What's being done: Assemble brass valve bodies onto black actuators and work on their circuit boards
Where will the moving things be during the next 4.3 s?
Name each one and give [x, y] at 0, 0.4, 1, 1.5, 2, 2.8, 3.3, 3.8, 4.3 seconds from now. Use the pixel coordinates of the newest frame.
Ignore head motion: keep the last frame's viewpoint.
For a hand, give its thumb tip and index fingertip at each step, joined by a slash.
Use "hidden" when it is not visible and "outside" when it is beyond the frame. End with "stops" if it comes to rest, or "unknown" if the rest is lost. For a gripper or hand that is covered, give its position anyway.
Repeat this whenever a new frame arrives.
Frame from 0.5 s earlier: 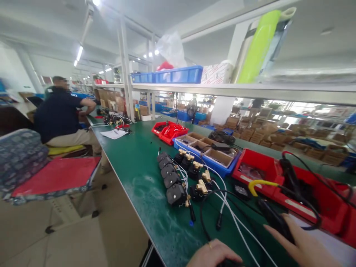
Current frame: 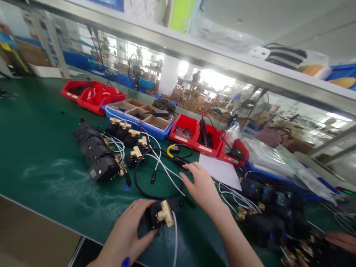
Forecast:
black electric screwdriver: [188, 167] [196, 169] stops
black actuator with brass valve: [159, 215] [171, 204] [186, 191] [186, 195] stops
left hand: [148, 226]/[156, 206] [161, 209]/[172, 195] [187, 198]/[188, 183] [181, 205]/[184, 186] [181, 203]/[184, 185] [182, 201]/[186, 184] [181, 204]/[185, 185] [183, 195]/[182, 183] [179, 204]/[183, 181]
right hand: [182, 175]/[182, 169] [178, 217]/[168, 196] [183, 204]/[182, 192] [185, 210]/[185, 202] [187, 209]/[186, 202] [187, 208]/[188, 202] [188, 210]/[186, 201] [187, 206]/[187, 204] [186, 215]/[185, 183]

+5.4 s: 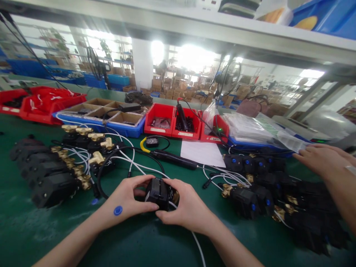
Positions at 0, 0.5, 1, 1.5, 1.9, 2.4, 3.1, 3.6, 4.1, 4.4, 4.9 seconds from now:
black actuator with brass valve: [160, 195] [159, 195] [159, 194] [161, 196] [160, 196] [157, 198] [158, 195] [157, 193] [152, 190] [154, 195] hidden
left hand: [157, 205]/[157, 180] [157, 208]/[159, 182] [154, 207]/[159, 181] [158, 210]/[159, 193] [157, 211]/[159, 196] [154, 203]/[157, 193] [156, 218]/[161, 181] [156, 216]/[160, 182] [149, 201]/[153, 176] [148, 210]/[154, 177] unknown
right hand: [158, 216]/[156, 195] [159, 216]/[154, 194] [162, 194]/[162, 186] [156, 217]/[159, 201] [155, 218]/[158, 201] [161, 205]/[158, 202] [154, 215]/[158, 191] [153, 212]/[158, 190] [189, 156]/[188, 155] [178, 138]/[180, 135] [164, 161]/[169, 155]

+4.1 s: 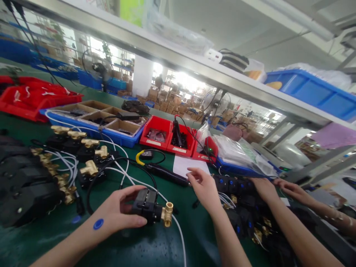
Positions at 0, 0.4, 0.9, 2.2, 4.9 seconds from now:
black electric screwdriver: [167, 175] [167, 175] [171, 180] [195, 143] hidden
black actuator with brass valve: [149, 208] [150, 213] hidden [148, 198] [152, 208]
left hand: [147, 221]/[149, 192] [144, 230]/[149, 193] unknown
right hand: [185, 174]/[183, 171] [174, 153]/[176, 151] [159, 176]/[164, 169] [190, 142]/[195, 136] unknown

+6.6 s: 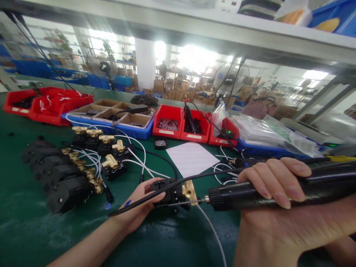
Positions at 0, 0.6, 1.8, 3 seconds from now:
black electric screwdriver: [281, 187] [278, 187] [302, 185] [301, 192]
black actuator with brass valve: [171, 193] [170, 192] [174, 202] [173, 209]
left hand: [167, 193]/[169, 182] [166, 193]/[166, 182] [173, 222]/[172, 188] [177, 224]/[170, 189]
right hand: outside/[305, 182] outside/[301, 175] outside/[309, 176] outside/[305, 180]

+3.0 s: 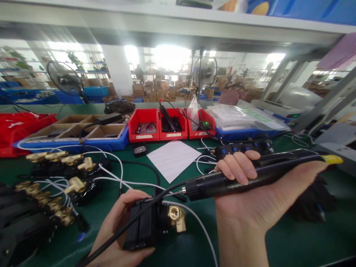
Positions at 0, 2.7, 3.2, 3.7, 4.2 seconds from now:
black electric screwdriver: [250, 175] hidden [259, 178] [260, 171] [247, 161]
black actuator with brass valve: [149, 222] hidden [146, 220] [139, 193] [147, 199]

